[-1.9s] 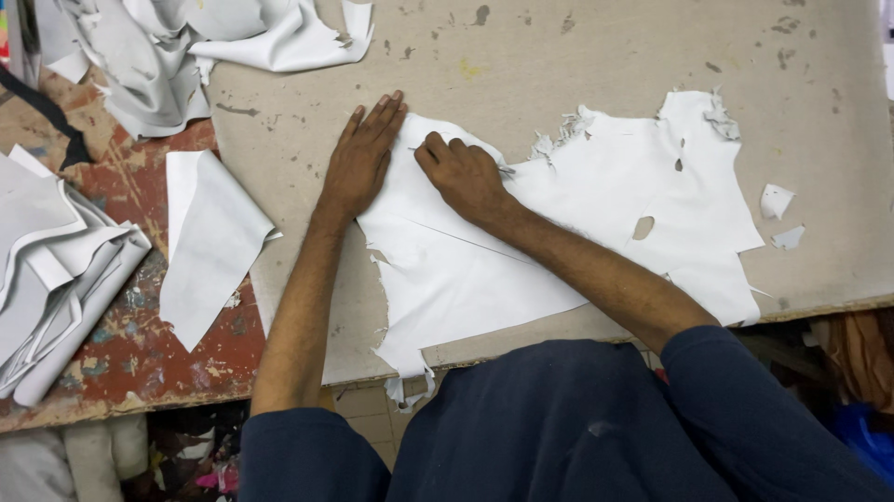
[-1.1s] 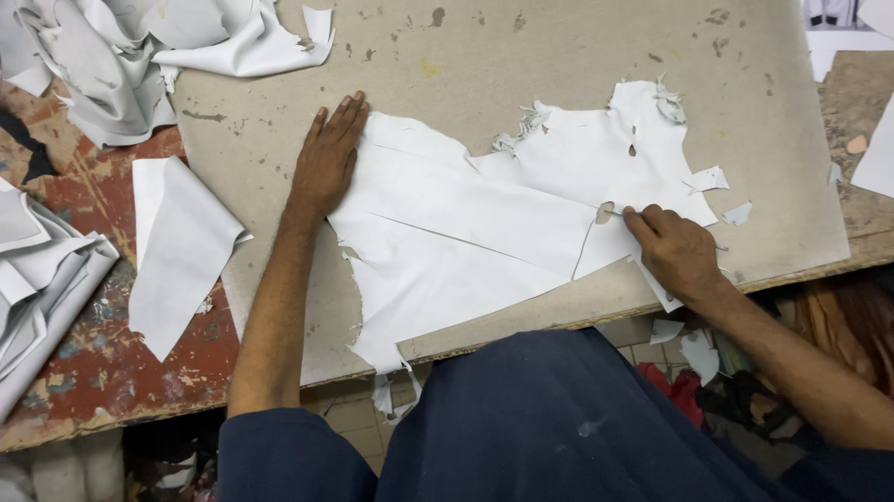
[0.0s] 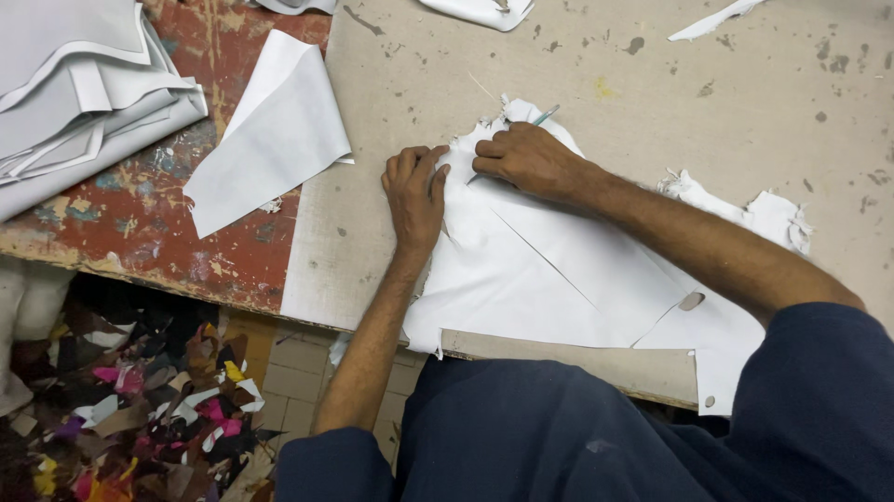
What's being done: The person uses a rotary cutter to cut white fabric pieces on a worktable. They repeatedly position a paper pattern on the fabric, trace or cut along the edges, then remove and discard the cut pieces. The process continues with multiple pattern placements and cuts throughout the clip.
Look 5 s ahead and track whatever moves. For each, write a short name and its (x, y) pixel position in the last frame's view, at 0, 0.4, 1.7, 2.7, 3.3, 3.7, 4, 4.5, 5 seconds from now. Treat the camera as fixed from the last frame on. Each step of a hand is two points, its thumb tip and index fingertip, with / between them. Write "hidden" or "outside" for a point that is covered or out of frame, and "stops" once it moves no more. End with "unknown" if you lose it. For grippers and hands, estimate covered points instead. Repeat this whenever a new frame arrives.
teal-handled cutting knife: (514, 142) (606, 135) (602, 319) (703, 332) (860, 395) (781, 353) (744, 319) (756, 333) (780, 313)
large white fabric remnant with holes: (598, 262) (599, 249) (649, 258) (706, 270) stops
left hand: (447, 170)/(444, 150) (453, 169)/(444, 143) (457, 164)/(457, 147) (682, 454)/(685, 376) outside (771, 495)/(739, 449) (763, 476)/(733, 427) (751, 458)/(724, 403) (753, 409)/(733, 352)
right hand: (496, 169)/(489, 165) (572, 143)/(572, 130) (590, 323)/(604, 318) (686, 330)/(686, 328) (855, 398)/(862, 385) (760, 343)/(767, 329) (724, 311)/(728, 304) (744, 320)/(754, 314) (759, 295)/(772, 290)

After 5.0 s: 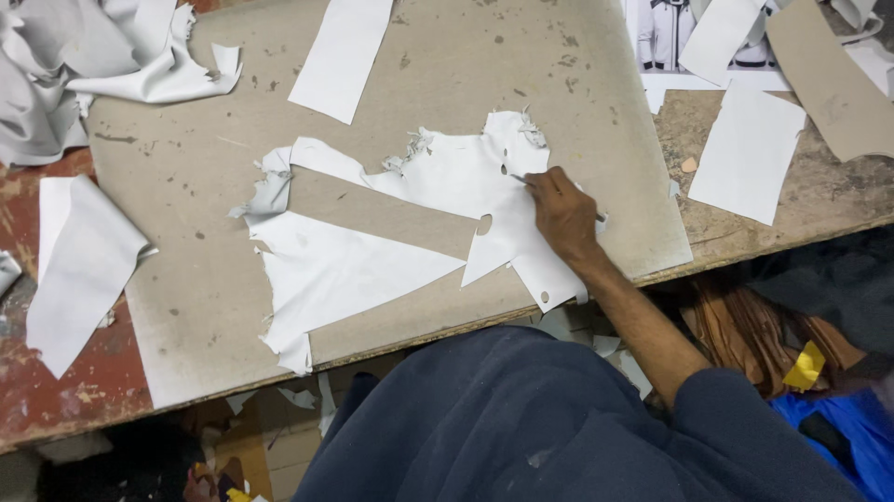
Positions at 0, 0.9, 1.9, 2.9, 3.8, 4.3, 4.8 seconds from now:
teal-handled cutting knife: (550, 195) (486, 163) (590, 203) (469, 201) (603, 184) (443, 169) (462, 210)
left hand: (400, 263)/(376, 231) (429, 172)/(418, 173) (423, 174)/(416, 173) stops
right hand: (530, 189)/(533, 180) (458, 172)/(449, 160) (567, 180)/(568, 175) (451, 205)/(443, 192) (577, 211)/(584, 205) (440, 178)/(447, 176) (462, 219)/(469, 209)

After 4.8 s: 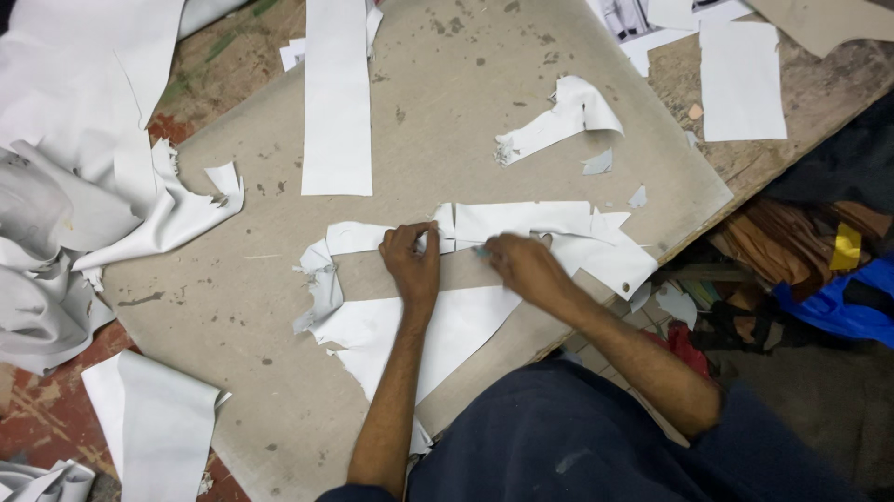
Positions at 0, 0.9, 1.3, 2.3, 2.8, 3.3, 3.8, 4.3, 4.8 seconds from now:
teal-handled cutting knife: (486, 251) (741, 10) (601, 199) (503, 437) (379, 409) (343, 453) (372, 368) (323, 396) outside
large white fabric remnant with holes: (496, 224) (496, 224) (553, 281) outside outside outside (279, 483) outside outside
L-shaped ragged white offcut: (566, 117) (566, 117) (545, 184) hidden hidden hidden hidden hidden hidden
short white fabric strip: (517, 219) outside outside stops
small narrow grey-white scrap: hidden hidden hidden hidden hidden hidden (196, 412) (167, 434) (167, 434)
left hand: (434, 228)/(430, 231) (503, 225)/(501, 219) (429, 342)/(421, 346) (491, 490)/(463, 483) outside outside outside/(255, 501) outside outside
right hand: (490, 260)/(492, 248) (711, 14)/outside (609, 215)/(590, 198) (505, 463)/(479, 455) (379, 440)/(374, 423) (343, 481)/(332, 467) (363, 401)/(357, 383) (334, 420)/(308, 390) outside

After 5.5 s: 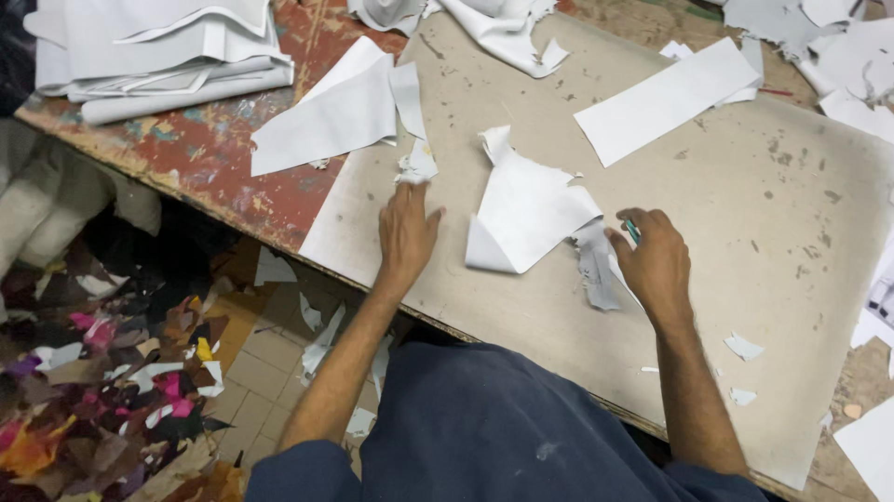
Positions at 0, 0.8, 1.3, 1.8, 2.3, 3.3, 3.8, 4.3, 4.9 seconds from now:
teal-handled cutting knife: (633, 231) outside outside (863, 265) (866, 348) (675, 363) (779, 335) outside (675, 342)
large white fabric remnant with holes: (534, 216) outside outside outside outside hidden hidden hidden hidden
long rectangular fabric panel, white with grey back: (668, 100) (668, 100) (668, 100) (668, 100) (698, 113) (645, 157) stops
white fabric remnant with frayed edge: (782, 21) (782, 21) outside (865, 153) (754, 235) (618, 276) (731, 370) (775, 78) (547, 277)
small narrow grey-white scrap: (411, 128) (453, 144) (672, 274) outside stops
long thin white fabric strip: hidden hidden hidden outside outside (807, 79) (747, 128) (646, 123) (558, 119)
left hand: (442, 211)/(429, 180) (451, 193)/(425, 168) (648, 291)/(660, 279) (726, 288)/(717, 261) (737, 199)/(757, 136) (631, 233)/(640, 234) (732, 272)/(724, 265) outside (479, 301)/(452, 264)
right hand: (607, 233)/(623, 212) outside (893, 154)/(879, 129) (834, 239)/(824, 224) (839, 341)/(859, 341) (662, 311)/(644, 303) (759, 455)/(742, 409) outside/(892, 294) (646, 344)/(661, 352)

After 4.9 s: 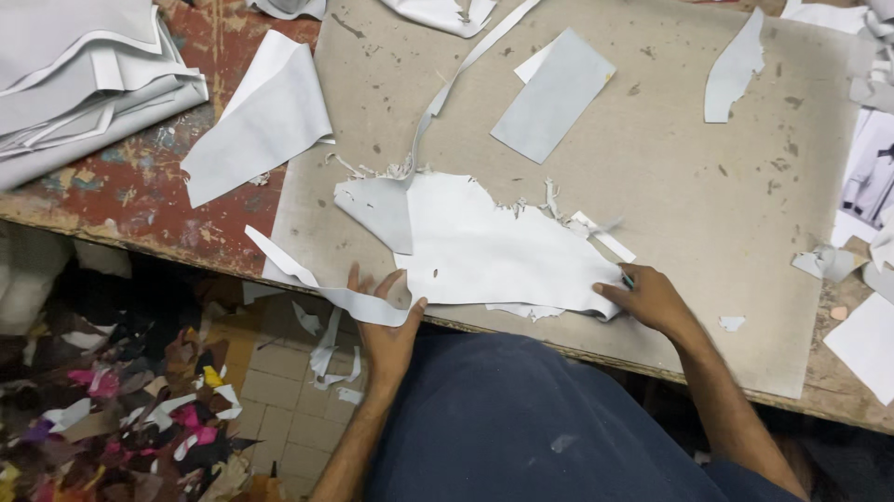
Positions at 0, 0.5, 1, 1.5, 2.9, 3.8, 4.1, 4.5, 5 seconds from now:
teal-handled cutting knife: (629, 280) (663, 315) (779, 325) (802, 304) (469, 154) (597, 200) (586, 99) (653, 141) (512, 155)
long rectangular fabric panel, white with grey back: (553, 96) (553, 96) (553, 96) (553, 96) (553, 96) (553, 96) (553, 96) (553, 96) (517, 117)
white fabric remnant with frayed edge: (489, 251) (495, 264) (530, 274) (524, 272) (532, 265) (493, 265) stops
long thin white fabric strip: (461, 67) (461, 67) (461, 67) (461, 67) (498, 80) (491, 84) stops
ragged bent fabric trimming: hidden hidden (733, 353) (764, 350) (790, 356) stops
left hand: (420, 300)/(383, 270) (546, 275)/(531, 232) (587, 306)/(570, 241) (660, 393)/(678, 324) (410, 165)/(403, 164) (351, 295)/(339, 296) (596, 329)/(592, 271) (394, 249)/(352, 223) (380, 251)/(345, 224)
right hand: (601, 291)/(618, 292) (631, 288)/(622, 281) (740, 346)/(754, 345) (769, 318)/(795, 306) (454, 147)/(445, 127) (588, 202)/(601, 186) (564, 114)/(594, 102) (626, 150)/(625, 143) (505, 166)/(502, 153)

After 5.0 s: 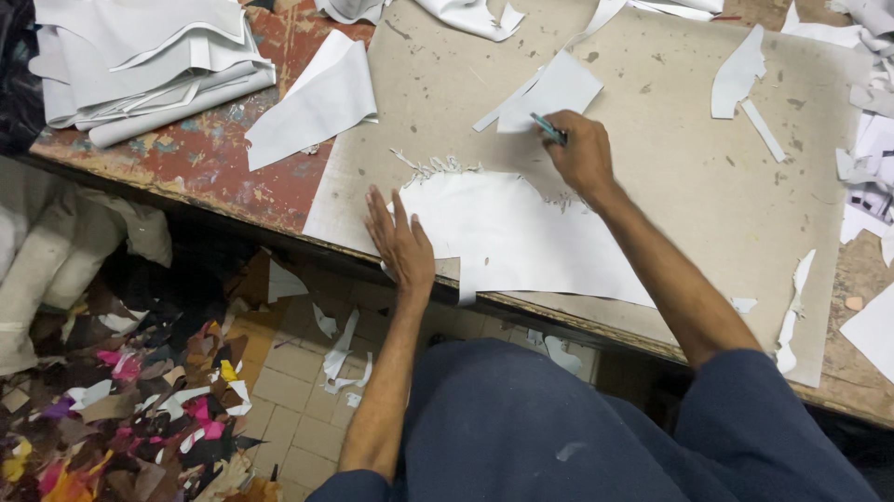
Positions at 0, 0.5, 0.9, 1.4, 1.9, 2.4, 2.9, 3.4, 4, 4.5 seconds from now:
teal-handled cutting knife: (550, 130) (623, 288) (649, 282) (609, 308) (631, 314) (658, 266) (645, 255) (658, 300) (545, 201) (499, 187)
long rectangular fabric panel, white with grey back: (556, 98) (536, 254) (545, 238) stops
left hand: (425, 216)/(396, 191) (456, 217)/(451, 210) (451, 208)/(444, 185) (466, 223)/(480, 200) (512, 217)/(518, 192) (625, 283)/(637, 239) (619, 280)/(641, 239) (628, 285)/(642, 240) (525, 242)/(469, 200) (513, 238)/(469, 197)
right hand: (543, 140)/(541, 129) (625, 296)/(601, 281) (651, 291)/(639, 263) (627, 324)/(614, 277) (623, 315)/(647, 282) (650, 266)/(661, 253) (640, 253)/(649, 241) (655, 312)/(657, 299) (550, 209)/(546, 199) (471, 194)/(472, 178)

